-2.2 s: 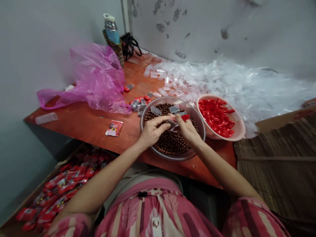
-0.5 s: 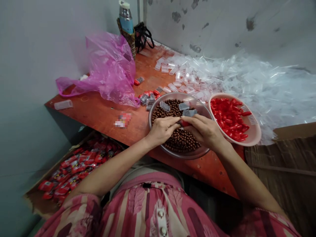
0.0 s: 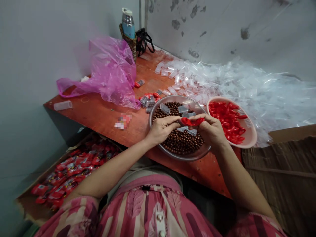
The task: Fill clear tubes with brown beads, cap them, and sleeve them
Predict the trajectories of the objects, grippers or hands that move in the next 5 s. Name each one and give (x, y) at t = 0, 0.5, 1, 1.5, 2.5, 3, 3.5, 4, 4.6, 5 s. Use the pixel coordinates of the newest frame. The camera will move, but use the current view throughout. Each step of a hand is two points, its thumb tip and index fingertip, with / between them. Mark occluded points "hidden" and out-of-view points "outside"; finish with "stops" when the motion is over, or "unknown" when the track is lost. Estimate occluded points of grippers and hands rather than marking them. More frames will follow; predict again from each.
clear plastic tube: (181, 122) (180, 123) (162, 90) (153, 97) stops
red plastic cap: (188, 122) (185, 123) (166, 83) (153, 95) stops
clear plastic tube: hidden hidden (184, 126) (186, 119) (181, 121) (179, 122) (177, 120) (166, 111) (181, 118) (183, 121)
left hand: (181, 124)/(185, 118) (180, 124)/(185, 120) (164, 90)/(164, 81) (178, 123)/(180, 112) (168, 114)/(170, 110) (177, 127)/(180, 116) (179, 123)/(178, 116) (167, 113)/(164, 105) (185, 123)/(184, 116) (184, 125)/(184, 119)
right hand: (197, 122)/(192, 118) (184, 121)/(180, 121) (185, 126)/(178, 120) (185, 120)/(184, 117) (173, 132)/(170, 130) (178, 130)/(176, 119) (181, 125)/(177, 115) (179, 112)/(176, 109) (198, 121)/(194, 113) (190, 122)/(183, 119)

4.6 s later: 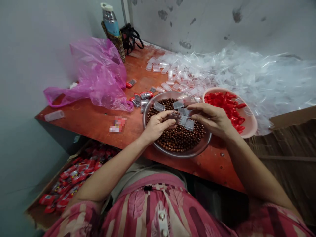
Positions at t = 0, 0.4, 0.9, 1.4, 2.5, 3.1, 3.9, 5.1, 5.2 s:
clear plastic tube: (174, 116) (172, 120) (166, 121) (165, 121) (175, 117) (177, 121) (175, 117) (164, 104) (152, 88)
red plastic cap: hidden hidden hidden hidden (183, 120) (183, 119) (179, 113) (167, 99) (155, 82)
left hand: (178, 121)/(177, 114) (177, 124)/(178, 116) (178, 122)/(178, 116) (177, 120)/(176, 114) (173, 121)/(176, 114) (175, 126)/(180, 119) (170, 119)/(173, 112) (167, 102)/(169, 95) (158, 87)/(158, 80)
right hand: (192, 117)/(187, 109) (183, 120)/(175, 117) (217, 107)/(215, 107) unknown

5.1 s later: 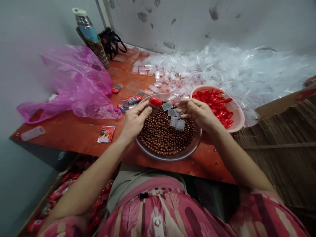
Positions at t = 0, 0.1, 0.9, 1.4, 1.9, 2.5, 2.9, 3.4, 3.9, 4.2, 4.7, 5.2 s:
clear plastic tube: (153, 107) (139, 91) (129, 99) stops
red plastic cap: (156, 101) (141, 85) (126, 95) stops
clear plastic tube: hidden hidden hidden (155, 125) (162, 123) (162, 122) (162, 123) (163, 123) (162, 123) (160, 122) (165, 117) (160, 125)
red plastic cap: hidden hidden hidden hidden hidden hidden hidden hidden hidden (169, 116) (170, 114) (164, 125)
left hand: (151, 106)/(153, 99) (140, 92)/(140, 84) (151, 121)/(153, 113) (146, 120)/(148, 110) (160, 126)/(164, 119) (163, 123)/(163, 117) (165, 121)/(165, 117) (165, 123)/(165, 119) (164, 122)/(165, 118) (161, 121)/(164, 117) (162, 124)/(165, 118) (162, 128)/(167, 122)
right hand: (186, 104)/(178, 103) (184, 109)/(181, 107) (171, 121)/(171, 121) (157, 129)/(157, 124) (166, 126)/(160, 118) (178, 135)/(176, 129) (216, 102)/(214, 103) (211, 101)/(211, 101) unknown

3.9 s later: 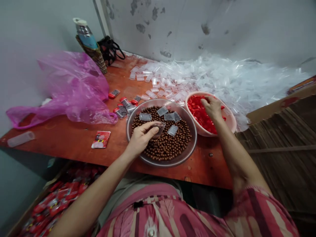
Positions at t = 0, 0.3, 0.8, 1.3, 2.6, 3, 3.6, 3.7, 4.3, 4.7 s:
clear plastic tube: (159, 128) (161, 125) (169, 119) (164, 127) (165, 130) (147, 118) (122, 101) stops
red plastic cap: hidden (169, 119) (175, 115) (168, 126) (170, 128) (148, 116) (118, 100) stops
clear plastic tube: (145, 117) (145, 117) (145, 117) (145, 117) (145, 117) (145, 117) (156, 123) (156, 127) stops

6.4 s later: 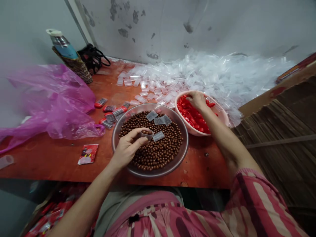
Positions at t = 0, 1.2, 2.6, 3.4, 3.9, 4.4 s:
clear plastic tube: (147, 135) (142, 140) (140, 139) (140, 134) (139, 136) (138, 139)
red plastic cap: hidden (145, 139) hidden (143, 128) (142, 134) (141, 137)
left hand: (147, 137)/(148, 130) (144, 143)/(148, 135) (141, 142)/(146, 133) (138, 137)/(141, 129) (140, 140)/(143, 131) (139, 142)/(143, 134)
right hand: (184, 98)/(185, 100) (151, 142)/(140, 136) (137, 136)/(138, 139) (141, 131)/(142, 128) (143, 139)/(140, 133) (143, 140)/(136, 134)

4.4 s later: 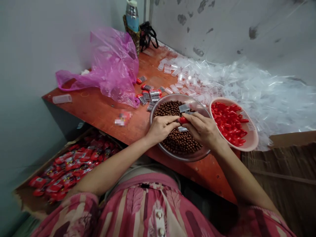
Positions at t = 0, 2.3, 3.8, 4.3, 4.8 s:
clear plastic tube: (184, 108) hidden (189, 123) (185, 122) (182, 119)
left hand: (180, 123)/(184, 118) (169, 112)/(170, 103) (185, 125)/(186, 119) (187, 125)/(187, 118) (188, 124)/(188, 117)
right hand: (184, 123)/(179, 116) (178, 115)/(172, 114) (191, 128)/(189, 118) (190, 125)/(190, 117) (199, 124)/(196, 123)

